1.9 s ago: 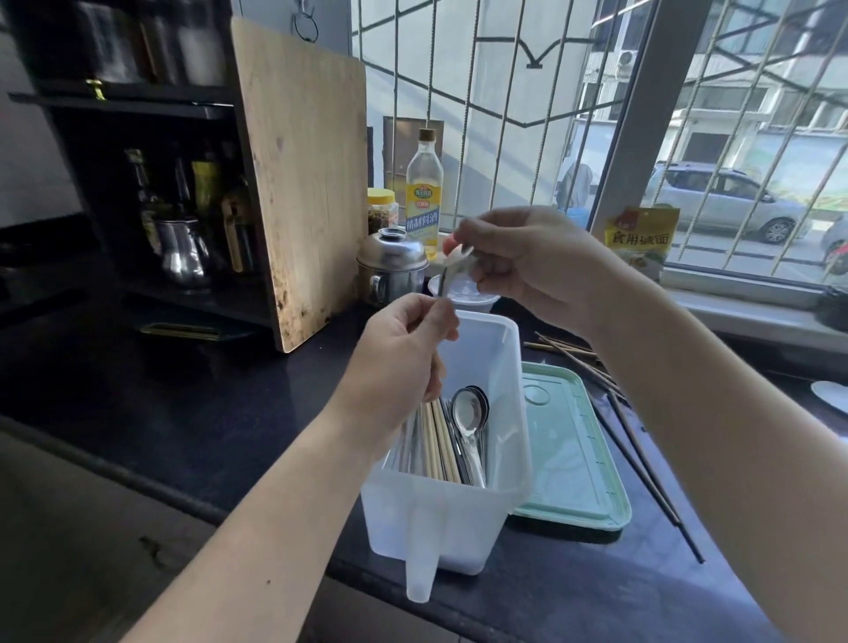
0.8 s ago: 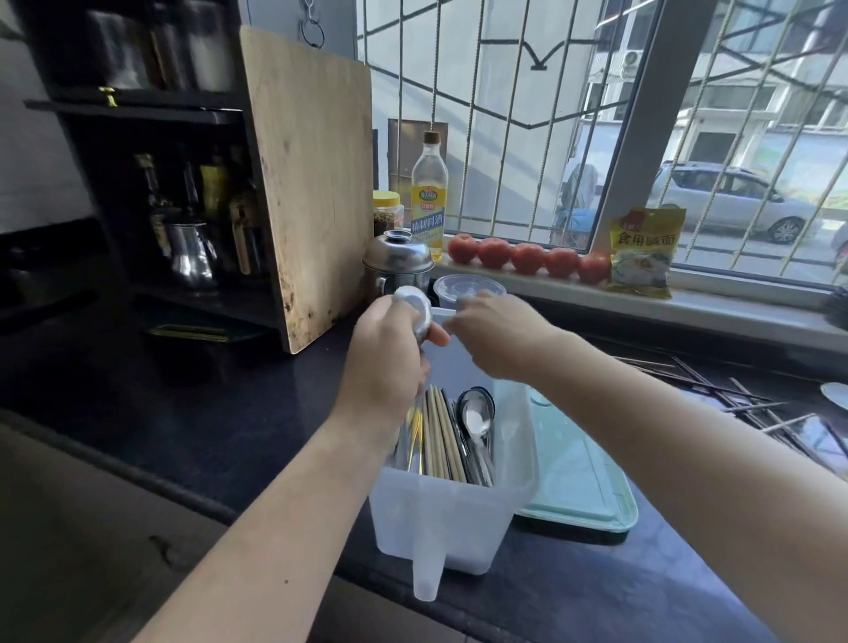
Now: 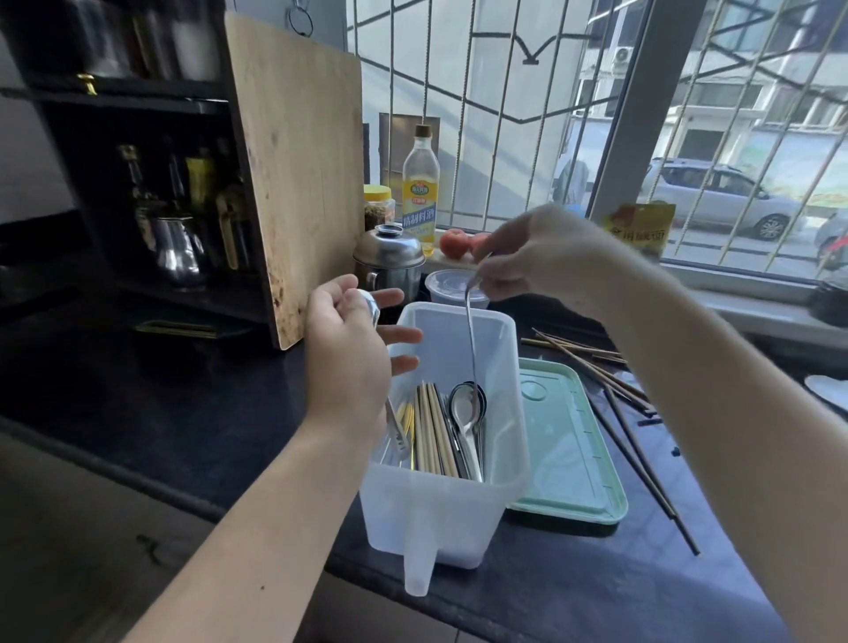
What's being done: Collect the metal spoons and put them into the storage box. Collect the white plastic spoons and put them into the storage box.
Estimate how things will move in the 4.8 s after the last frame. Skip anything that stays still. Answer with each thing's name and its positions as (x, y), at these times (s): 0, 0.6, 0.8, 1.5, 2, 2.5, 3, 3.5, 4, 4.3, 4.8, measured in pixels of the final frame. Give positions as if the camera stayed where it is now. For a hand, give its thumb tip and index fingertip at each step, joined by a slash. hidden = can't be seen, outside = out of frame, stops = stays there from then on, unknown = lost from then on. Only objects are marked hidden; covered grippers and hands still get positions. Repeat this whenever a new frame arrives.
metal spoon: (470, 316) (470, 424) (470, 424) hidden hidden hidden hidden hidden hidden hidden hidden
metal spoon: (379, 358) (408, 314) (427, 320) (466, 412) (483, 421) stops
long pale plastic spoon: hidden hidden hidden hidden hidden outside outside outside (837, 361) (826, 352) outside
left hand: (349, 291)/(363, 272) (412, 314)/(438, 309) (431, 337)/(457, 321) (414, 332)/(423, 281) (474, 303)/(519, 293) outside outside outside (845, 359)/outside (846, 359)/outside outside
right hand: (482, 286)/(476, 271) (452, 260)/(449, 289) (427, 295)/(439, 318) (459, 392)/(463, 380) (527, 345)/(498, 350) outside outside outside outside outside outside

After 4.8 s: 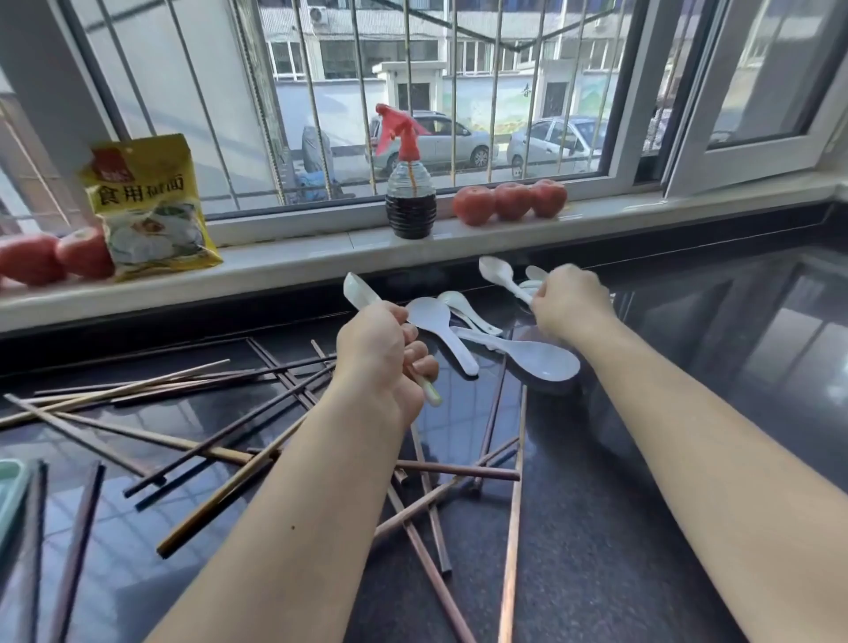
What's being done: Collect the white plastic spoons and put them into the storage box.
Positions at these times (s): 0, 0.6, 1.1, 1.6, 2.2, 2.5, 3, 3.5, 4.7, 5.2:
long pale plastic spoon: (368, 302) outside hidden hidden hidden hidden hidden hidden outside outside
long white plastic spoon: (506, 280) (152, 159) hidden hidden hidden hidden hidden hidden hidden hidden
left hand: (409, 327)/(404, 316) outside unknown
right hand: (545, 305)/(543, 298) (255, 277)/(224, 229) unknown

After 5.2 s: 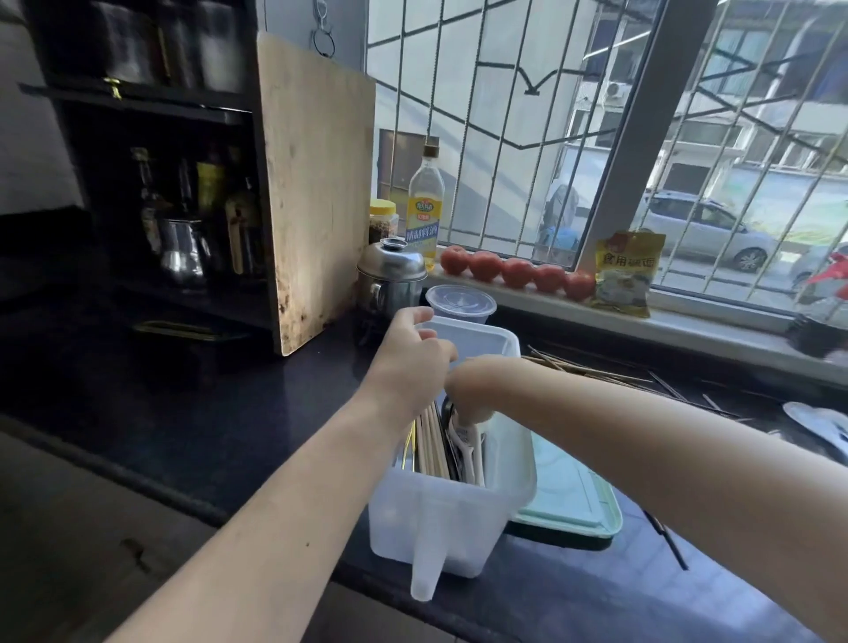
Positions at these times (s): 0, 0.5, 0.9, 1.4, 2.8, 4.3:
white soup spoon: hidden hidden hidden hidden (802, 409) (840, 425)
left hand: (448, 352)/(435, 311) (640, 387)/(688, 393) (798, 536)/(811, 524) (812, 489)/(799, 494) (795, 392)/(813, 396) (798, 381)/(841, 388)
right hand: (463, 414)/(467, 405) (645, 420)/(649, 438) outside outside outside (847, 397)/outside

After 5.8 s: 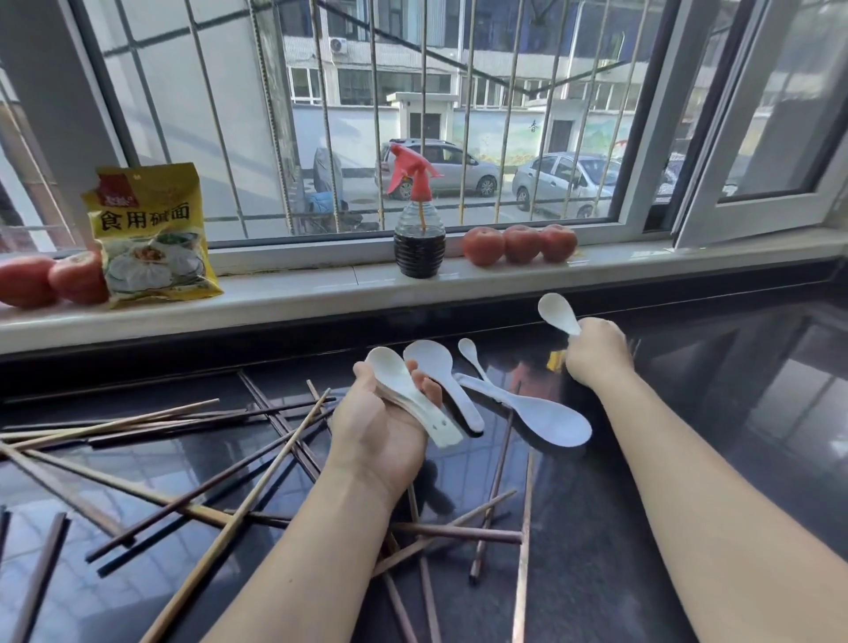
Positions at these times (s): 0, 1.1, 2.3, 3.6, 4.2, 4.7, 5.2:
white soup spoon: (563, 318) (365, 376) (355, 378) hidden hidden hidden hidden
white soup spoon: (412, 394) (371, 388) (367, 389) hidden hidden hidden hidden
small white plastic spoon: (474, 359) hidden (368, 344) hidden hidden hidden hidden
left hand: (363, 360)/(412, 358) (323, 353)/(364, 351) (311, 345)/(362, 345) unknown
right hand: (576, 341)/(574, 346) (434, 323)/(433, 341) (385, 351)/(389, 362) unknown

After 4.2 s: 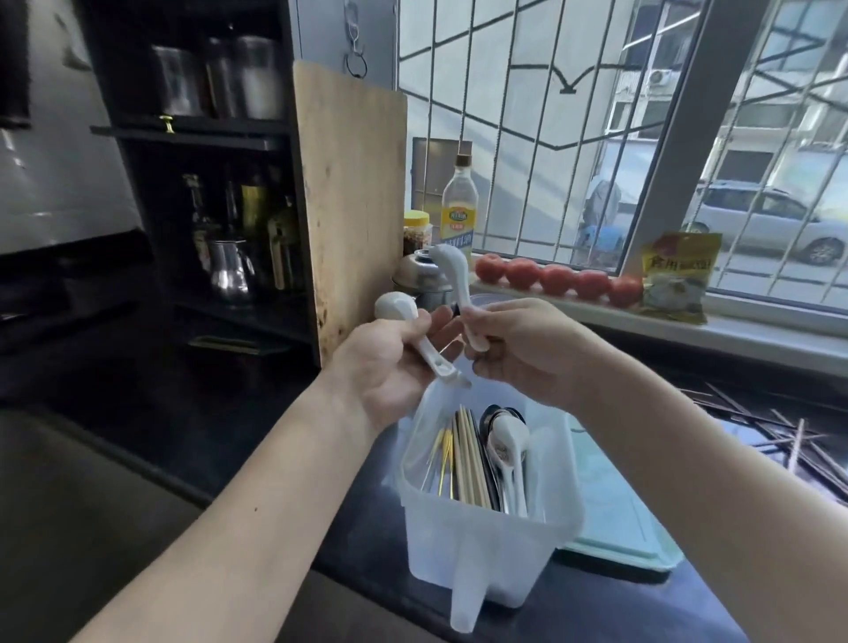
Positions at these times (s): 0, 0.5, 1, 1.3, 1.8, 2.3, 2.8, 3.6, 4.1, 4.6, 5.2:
white soup spoon: (458, 285) (452, 461) (446, 469) stops
white soup spoon: (417, 337) (368, 345) (394, 370) (437, 334) (494, 327) (440, 480) hidden hidden hidden hidden hidden
white soup spoon: hidden hidden hidden hidden (354, 354) (382, 352) (430, 334) (438, 442) (443, 477) hidden hidden
white soup spoon: hidden hidden hidden hidden hidden hidden (413, 368) (373, 369) (385, 367) (426, 361) (453, 429)
small white plastic spoon: hidden (386, 422) (381, 421) (379, 421) (374, 420) (407, 411) (399, 418) (387, 429) (397, 434) (410, 326) (379, 374)
left hand: (435, 319)/(457, 314) (388, 332)/(376, 341) (406, 355)/(418, 350) (441, 324)/(469, 322) (377, 341)/(366, 340) (406, 341)/(393, 335) (447, 335)/(465, 321) (382, 326)/(398, 345) (395, 331)/(413, 345) (435, 327)/(455, 341) (384, 328)/(406, 338)
right hand: (460, 310)/(453, 335) (476, 426)/(463, 427) (474, 425)/(464, 415) (451, 317)/(444, 344) (490, 338)/(492, 332) (445, 481)/(471, 480) (471, 298)/(467, 316) (455, 447)/(457, 444) (473, 475)/(497, 486) (459, 307)/(446, 347) (463, 434)/(473, 434)

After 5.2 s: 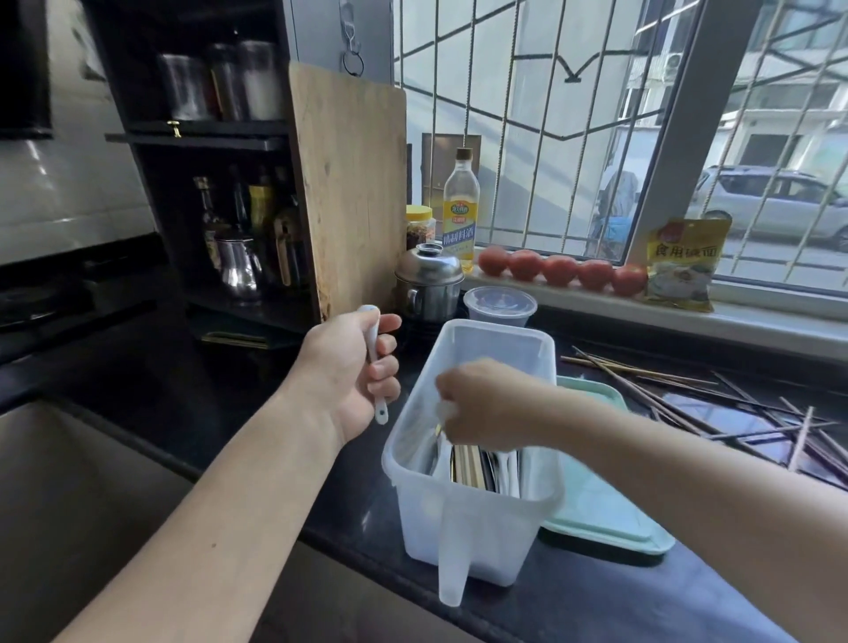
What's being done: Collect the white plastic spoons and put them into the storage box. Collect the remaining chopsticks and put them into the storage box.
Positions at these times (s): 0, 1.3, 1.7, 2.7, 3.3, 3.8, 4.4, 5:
small white plastic spoon: (374, 361) (458, 388) (442, 454) hidden hidden hidden hidden hidden
left hand: (378, 317)/(399, 326) (424, 360)/(464, 327) (400, 372)/(427, 368) (486, 333)/(513, 327) (718, 567)/(730, 559) (695, 561)/(712, 543) (705, 558)/(723, 548) (698, 554)/(715, 547)
right hand: (457, 418)/(467, 418) (470, 363)/(457, 356) (459, 428)/(442, 432) (548, 332)/(528, 333) outside outside outside outside

